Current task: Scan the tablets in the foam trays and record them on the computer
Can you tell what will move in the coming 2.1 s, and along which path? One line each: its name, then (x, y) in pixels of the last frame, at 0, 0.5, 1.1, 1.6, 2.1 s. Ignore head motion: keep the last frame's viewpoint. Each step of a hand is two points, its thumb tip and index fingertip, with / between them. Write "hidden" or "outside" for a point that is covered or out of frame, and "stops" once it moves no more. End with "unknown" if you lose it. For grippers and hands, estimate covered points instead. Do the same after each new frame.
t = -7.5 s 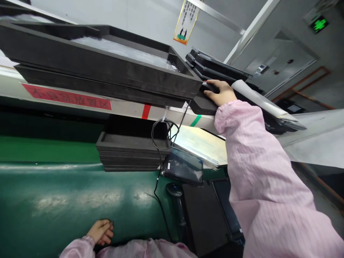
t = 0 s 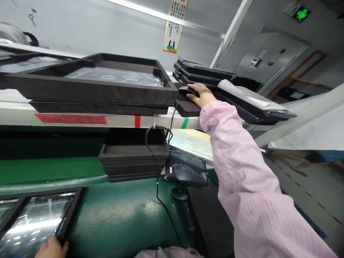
black foam tray with two tablets: (24, 222) (82, 225) (107, 226) (117, 218) (109, 227)
left hand: (64, 236)/(58, 245) (132, 225)/(129, 221) (153, 224)/(147, 218) (155, 224)/(152, 220) (111, 230)/(101, 224)
right hand: (187, 96)/(186, 85) (187, 95)/(186, 85) (185, 94)/(185, 85) (184, 94)/(185, 86) (188, 91)/(192, 78)

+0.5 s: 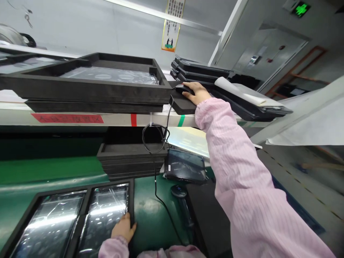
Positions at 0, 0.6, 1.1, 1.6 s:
black foam tray with two tablets: (81, 222) (106, 222) (115, 215) (108, 224)
left hand: (132, 222)/(129, 219) (153, 221)/(147, 215) (154, 222)/(151, 218) (111, 227)/(101, 222)
right hand: (183, 94)/(182, 84) (181, 93)/(182, 84) (180, 93)/(181, 84) (184, 89)/(188, 77)

